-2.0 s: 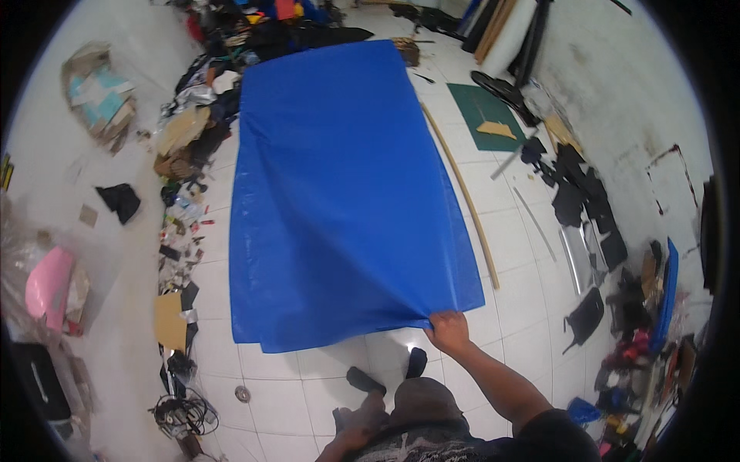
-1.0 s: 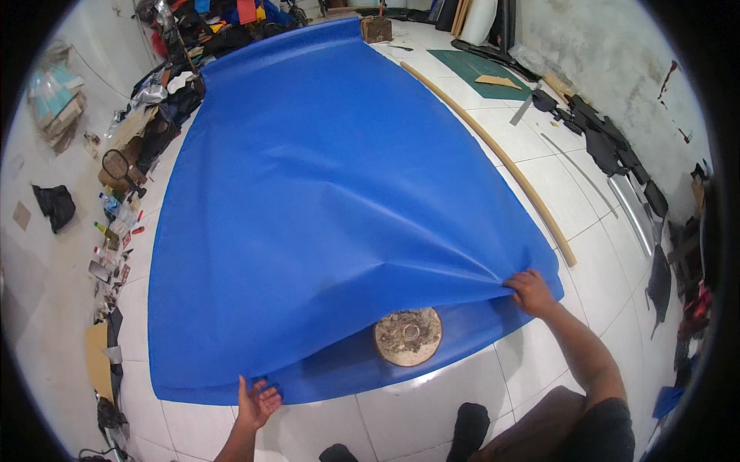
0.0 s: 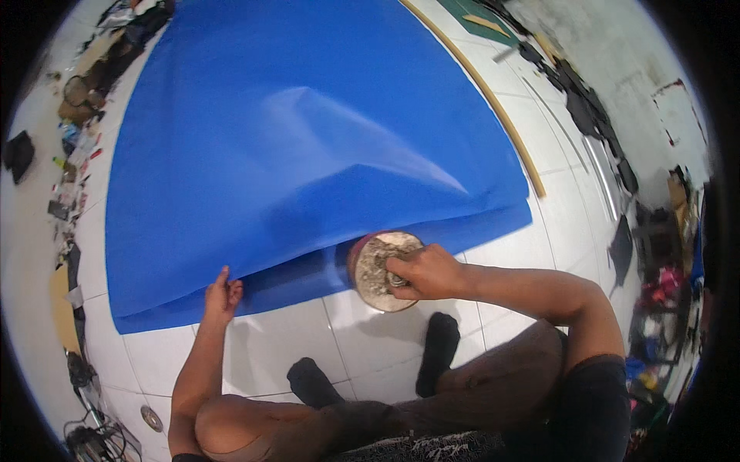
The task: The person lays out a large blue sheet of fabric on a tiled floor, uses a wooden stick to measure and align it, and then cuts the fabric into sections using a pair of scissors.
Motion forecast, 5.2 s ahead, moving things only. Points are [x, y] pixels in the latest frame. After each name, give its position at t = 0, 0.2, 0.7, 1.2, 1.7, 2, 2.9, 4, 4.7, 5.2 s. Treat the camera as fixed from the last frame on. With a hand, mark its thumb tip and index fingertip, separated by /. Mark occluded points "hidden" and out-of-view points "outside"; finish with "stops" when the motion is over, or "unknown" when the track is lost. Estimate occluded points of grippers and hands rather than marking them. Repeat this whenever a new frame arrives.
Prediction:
large blue fabric sheet: [306, 133] [317, 141] [339, 139] [358, 132] [368, 132] [364, 130] [266, 155] [286, 106] outside outside
cement-filled red tin can: [385, 270] [395, 315] [409, 330] [402, 332] [402, 332] [402, 332] [402, 332] [402, 332] [406, 306] [391, 228]
left hand: [226, 272]/[232, 280] [225, 283]/[227, 288] [223, 300]/[222, 305] [207, 301]/[204, 305] [218, 306]/[217, 301] [217, 308]/[213, 301] [186, 331]/[183, 337] [284, 314]/[274, 287] [278, 312]/[272, 275] [280, 319]/[273, 283]
right hand: [397, 293]/[392, 268] [400, 325]/[398, 300] [412, 344]/[407, 322] [468, 241]/[479, 219] [471, 245]/[482, 224] [468, 243]/[479, 222] [476, 244]/[483, 223] [465, 245]/[473, 224] [415, 315]/[421, 297] [395, 241]/[406, 226]

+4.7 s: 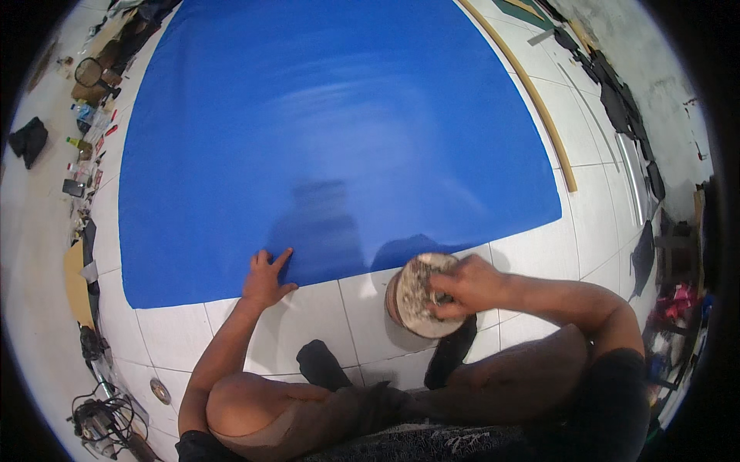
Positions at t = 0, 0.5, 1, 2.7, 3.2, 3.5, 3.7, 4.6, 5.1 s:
cement-filled red tin can: [425, 296] [417, 212] [413, 223] stops
left hand: [293, 288]/[290, 250] [296, 296]/[290, 258] [614, 321]/[613, 288] unknown
right hand: [434, 306]/[442, 288] [420, 225]/[433, 209] [517, 309]/[517, 282] [695, 273]/[689, 286] [676, 138]/[677, 145] [620, 20]/[620, 23] outside outside outside

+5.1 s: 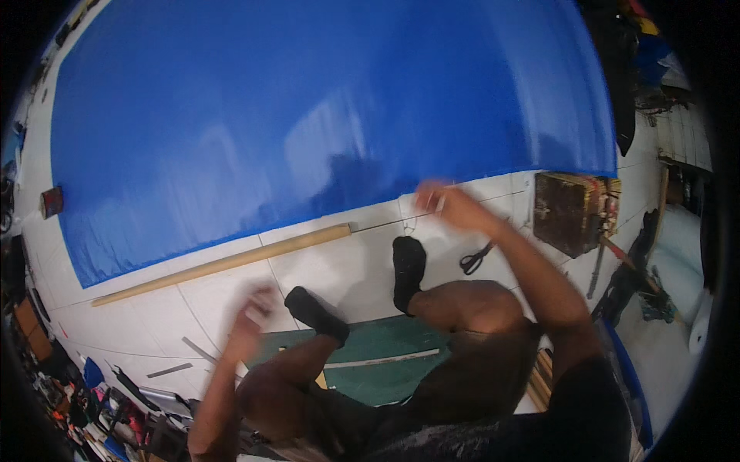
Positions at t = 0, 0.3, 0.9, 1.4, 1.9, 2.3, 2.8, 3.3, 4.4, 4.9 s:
large blue fabric sheet: [324, 104] [324, 104] [325, 93] [314, 106] [319, 102] [247, 72] stops
long tan wooden stick: [220, 264] [220, 264] [220, 264] [220, 264] [220, 264] [220, 264] [220, 264] [194, 263] [158, 216] [186, 249]
left hand: [265, 314]/[263, 296] [218, 259]/[200, 249] [212, 237]/[194, 232] [217, 238]/[195, 233] [218, 239]/[192, 235] [224, 238]/[196, 236] [222, 237]/[194, 239] [189, 245]/[181, 255] [204, 219]/[185, 222] [187, 240]/[179, 243]
right hand: [420, 229]/[420, 217] [428, 191]/[416, 163] [437, 170]/[434, 162] [470, 182]/[468, 172] [470, 184]/[467, 174] [392, 209]/[381, 185] [393, 202]/[381, 188] [389, 202]/[382, 189] [322, 217]/[310, 191] [332, 217]/[314, 199]

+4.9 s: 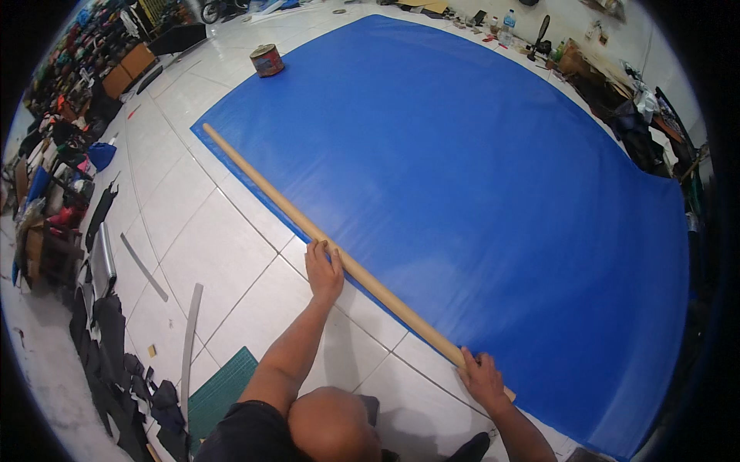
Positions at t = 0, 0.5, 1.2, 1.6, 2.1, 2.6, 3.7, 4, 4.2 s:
long tan wooden stick: [345, 260] [466, 183] [446, 118] [462, 96] [484, 142] [613, 279] [607, 296] [575, 257] [446, 220]
left hand: [337, 252]/[323, 242] [352, 258]/[326, 238] [384, 243]/[361, 219] [390, 245]/[367, 222] [381, 247]/[361, 222] [362, 236]/[346, 214] [334, 265]/[322, 264] [346, 269]/[333, 260] [340, 271]/[326, 263]
right hand: [460, 373]/[466, 349] [529, 312]/[539, 294] [495, 184]/[497, 169] [487, 141]/[490, 129] [536, 256]/[541, 237] [576, 369]/[590, 359] [562, 378]/[575, 369] [541, 372]/[558, 358] [491, 365]/[497, 344]

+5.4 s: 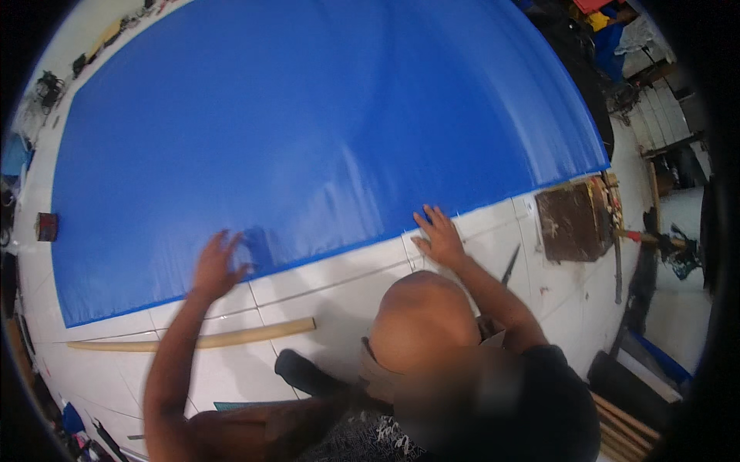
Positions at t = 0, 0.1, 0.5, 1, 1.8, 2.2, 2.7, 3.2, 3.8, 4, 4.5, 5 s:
black-handled scissors: [510, 267] [510, 267] [510, 267] [510, 267] [424, 258] [419, 267] [416, 254] [408, 237] [399, 206] [395, 201] [384, 166] [366, 122]
left hand: [249, 271]/[241, 237] [302, 262]/[292, 228] [373, 253]/[375, 234] [378, 252]/[381, 240] [387, 246]/[386, 235] [387, 242]/[387, 236] [386, 241]/[385, 240] [385, 255]/[384, 239] [384, 270]/[380, 247] [383, 272]/[379, 246] [384, 275]/[381, 245] [386, 278]/[384, 251]
right hand: [419, 236]/[421, 213] [414, 246]/[416, 225] [478, 306]/[488, 307] [483, 308]/[491, 308] [421, 295]/[420, 299] [407, 291]/[411, 299] [403, 283]/[407, 294] [396, 269]/[401, 281] [385, 235]/[392, 247] [383, 230]/[391, 244] [372, 196]/[379, 214] [355, 146]/[364, 169]

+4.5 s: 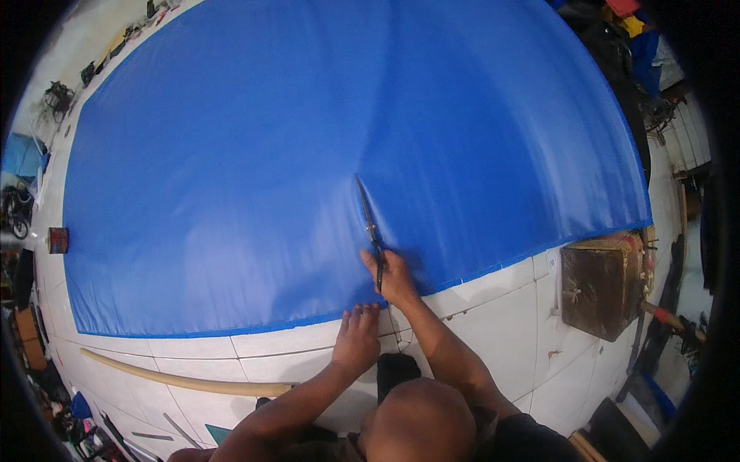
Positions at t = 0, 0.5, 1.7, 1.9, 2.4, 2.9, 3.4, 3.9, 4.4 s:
black-handled scissors: [372, 230] [355, 172] [330, 69] [330, 68] [328, 67] [317, 31] [313, 14] [312, 15] outside
left hand: [372, 338]/[372, 306] [374, 342]/[374, 313] [379, 346]/[379, 320] [359, 253]/[350, 229] [351, 160]/[322, 134] [355, 172]/[325, 150] [354, 176]/[327, 160] [294, 31]/[281, 24] [297, 38]/[284, 31]
right hand: [363, 255]/[372, 272] [347, 193]/[357, 219] [316, 75]/[328, 98] [316, 77]/[328, 100] [319, 88]/[329, 111] [311, 49]/[320, 69] [303, 23]/[314, 40] [305, 29]/[314, 45] [303, 8]/[310, 19]

